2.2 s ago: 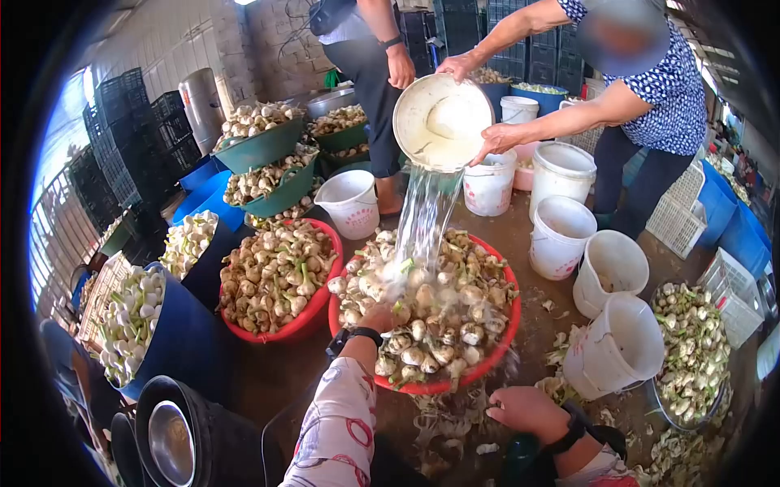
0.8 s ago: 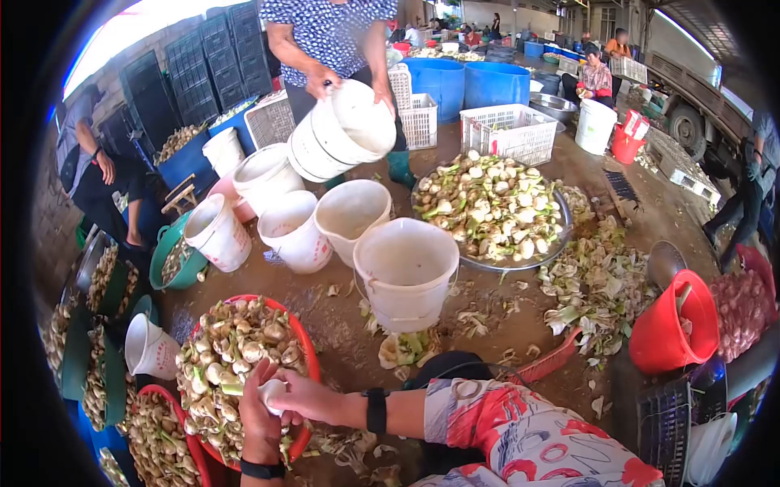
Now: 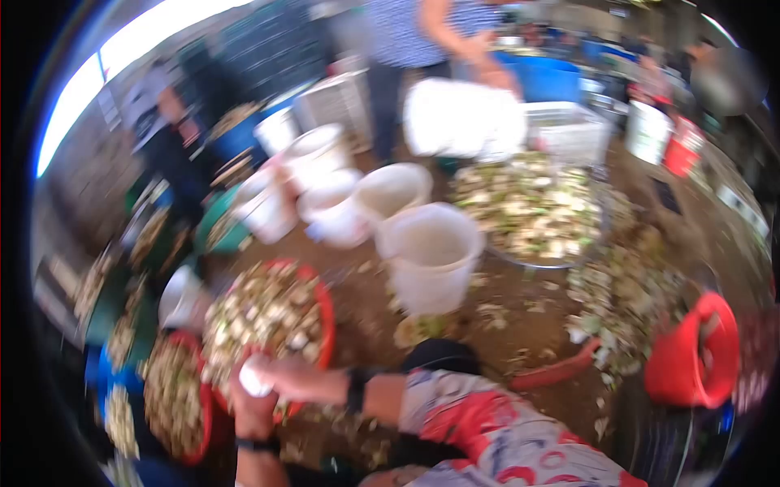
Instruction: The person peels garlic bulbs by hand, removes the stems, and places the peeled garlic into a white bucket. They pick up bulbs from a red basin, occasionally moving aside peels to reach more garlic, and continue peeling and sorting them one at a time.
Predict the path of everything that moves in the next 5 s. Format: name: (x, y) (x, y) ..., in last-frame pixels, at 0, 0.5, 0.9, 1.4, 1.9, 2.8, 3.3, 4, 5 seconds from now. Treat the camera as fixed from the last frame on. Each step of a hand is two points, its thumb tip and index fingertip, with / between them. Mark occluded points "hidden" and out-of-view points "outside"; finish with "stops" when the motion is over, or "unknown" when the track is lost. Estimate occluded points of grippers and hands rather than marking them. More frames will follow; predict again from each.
peeled white garlic bulb: (256, 377) (239, 393) (240, 402) (251, 397) (259, 398) (244, 395) (244, 398) (255, 398) (247, 396)
garlic bulb with long green stem: hidden hidden hidden hidden (244, 354) (237, 368) (234, 374) (259, 376) (244, 369)
left hand: (244, 351)/(251, 347) (213, 377)/(221, 371) (227, 389)/(228, 381) (239, 387)/(241, 377) (232, 375)/(255, 365) (227, 375)/(245, 363) (218, 379)/(243, 363) (243, 380)/(262, 366) (232, 376)/(259, 358)
right hand: (254, 365)/(255, 380) (289, 347)/(286, 340) (306, 374)/(315, 368) (312, 369)/(311, 366) (255, 354)/(252, 347) (283, 341)/(288, 335) (264, 357)/(267, 358) (283, 323)/(286, 323) (250, 350)/(250, 359)

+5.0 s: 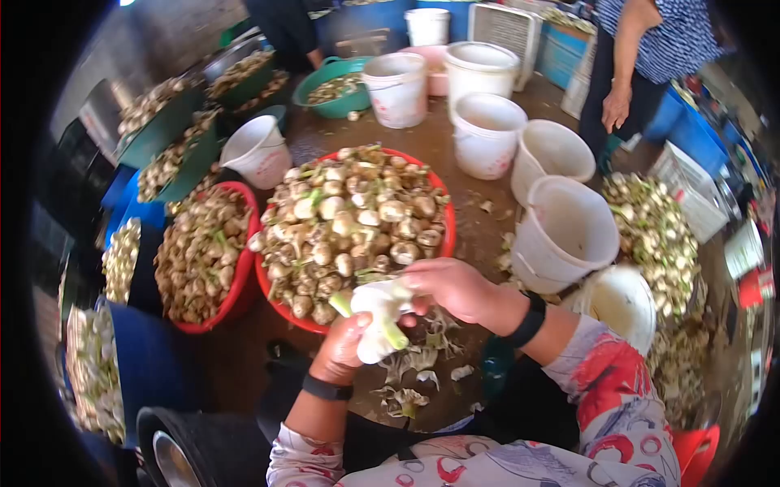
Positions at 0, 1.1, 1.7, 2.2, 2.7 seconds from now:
peeled white garlic bulb: (372, 346) (336, 381) (278, 198) (309, 180) hidden
garlic bulb with long green stem: (380, 303) (327, 327) (276, 174) (310, 171) hidden
white bucket with red print: (487, 135) (487, 135) (487, 135) (488, 126) (466, 120)
left hand: (366, 315)/(404, 291) (294, 321)/(344, 314) (264, 169)/(280, 170) (292, 162)/(306, 165) (351, 154)/(383, 158)
right hand: (407, 280)/(396, 292) (438, 220)/(427, 203) (475, 71)/(476, 78) (472, 141)/(479, 141) (455, 130)/(455, 135)

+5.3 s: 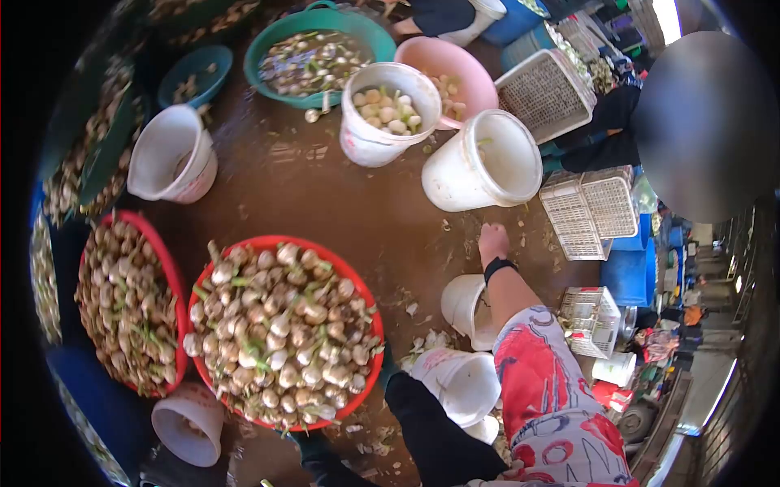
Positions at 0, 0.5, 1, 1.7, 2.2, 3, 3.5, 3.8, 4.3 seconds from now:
garlic bulb with long green stem: hidden hidden (314, 462) (338, 451) (332, 449) outside outside outside outside
large white bucket: (483, 161) (470, 186) (448, 227) (414, 251) stops
peeled garlic bulb with thin stem: hidden hidden hidden (422, 243) (408, 243) (225, 445) outside outside outside

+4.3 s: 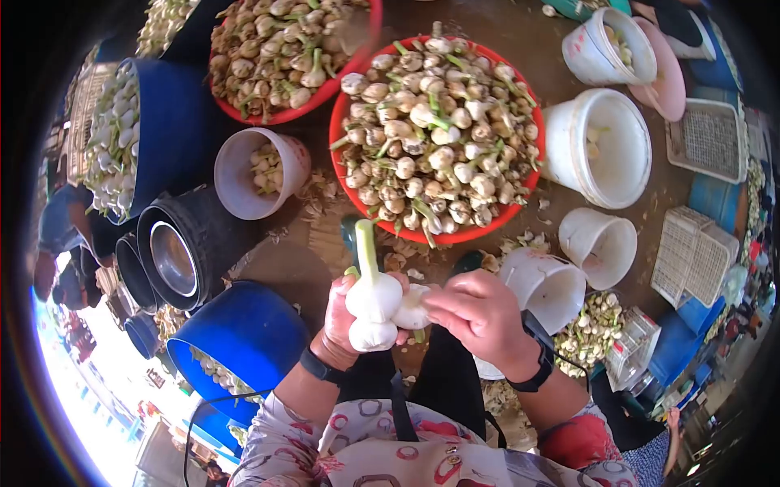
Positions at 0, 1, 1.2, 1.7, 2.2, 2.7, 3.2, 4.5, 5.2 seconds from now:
peeled white garlic bulb: (372, 334) (312, 340) (332, 318) (440, 307) (480, 305) (508, 277) (508, 277) hidden hidden
garlic bulb with long green stem: (373, 296) (363, 327) (386, 298) (492, 288) (516, 294) (547, 262) (547, 262) hidden hidden
peeled garlic bulb with thin stem: (412, 307) (368, 339) (385, 308) (480, 299) (516, 310) (524, 282) (524, 282) hidden hidden
white bucket with spout: (542, 290) (542, 290) (542, 290) (542, 290) (542, 290) (542, 290) (540, 293) (552, 235) (552, 235)
left hand: (343, 271)/(399, 284) (394, 314)/(435, 334) (428, 291)/(464, 309) (552, 286)/(561, 306) (554, 298)/(548, 302) (530, 295)/(522, 292) (499, 312)/(494, 313) (362, 215)/(369, 216) (390, 238)/(399, 234)
right hand: (437, 313)/(437, 295) (452, 338)/(453, 333) (499, 311)/(491, 315) (530, 335)/(520, 337) (550, 325)/(544, 324) (529, 327)/(520, 326) (518, 318)/(518, 313) (459, 217)/(469, 204) (451, 210)/(463, 206)

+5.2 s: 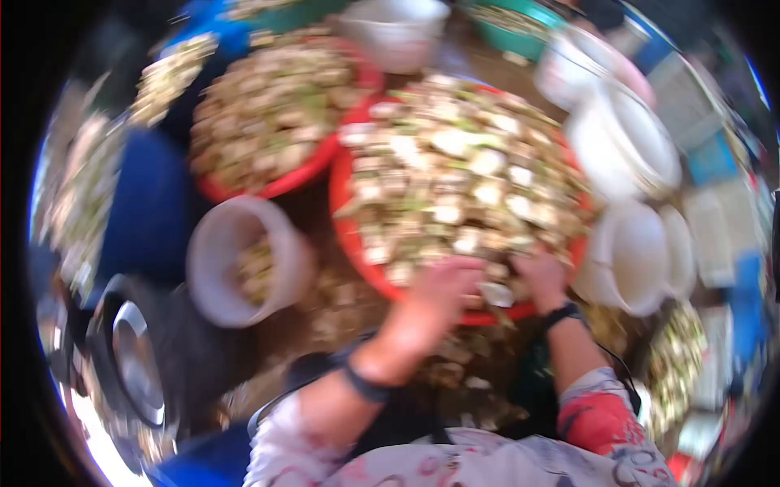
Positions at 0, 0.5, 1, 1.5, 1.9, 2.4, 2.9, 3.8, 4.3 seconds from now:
garlic bulb with stem: hidden hidden (518, 262) (417, 278) (452, 324) (427, 306) (404, 313) (470, 310) (448, 308)
left hand: (469, 288)/(481, 280) (530, 369)/(538, 358) (494, 291)/(492, 271) (390, 271)/(422, 262) (428, 309)/(448, 297) (415, 327)/(410, 301) (371, 292)/(411, 289) (459, 371)/(444, 329) (456, 363)/(433, 307)
right hand: (515, 262)/(526, 254) (513, 257)/(520, 254) (534, 261)/(540, 246) (517, 298)/(510, 291) (479, 335)/(478, 324) (459, 304)/(459, 314) (485, 280)/(486, 273) (508, 283)/(495, 284) (483, 317)/(486, 300)

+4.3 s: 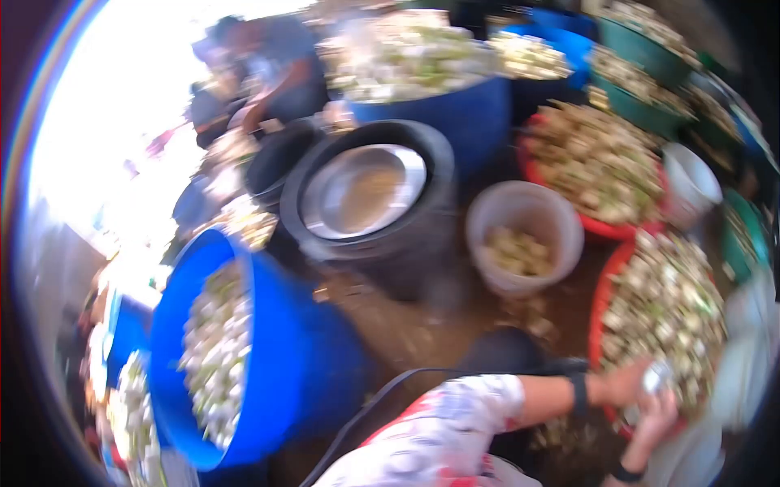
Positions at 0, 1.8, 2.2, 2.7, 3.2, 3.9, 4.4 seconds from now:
large garlic bulb with green stem: hidden (698, 393) (691, 380) (676, 390) (674, 398) (658, 396) (659, 357)
left hand: (646, 405)/(654, 368) (657, 394)/(654, 401) (674, 376)/(671, 397) (669, 399)/(675, 370) (673, 392)/(675, 393) (651, 413)/(673, 382) (653, 330)/(668, 349)
right hand: (656, 399)/(665, 390) (723, 391)/(722, 392) (680, 403)/(686, 399) (678, 411)/(681, 403) (667, 426)/(664, 432) (663, 402)/(656, 405) (659, 410)/(652, 409)

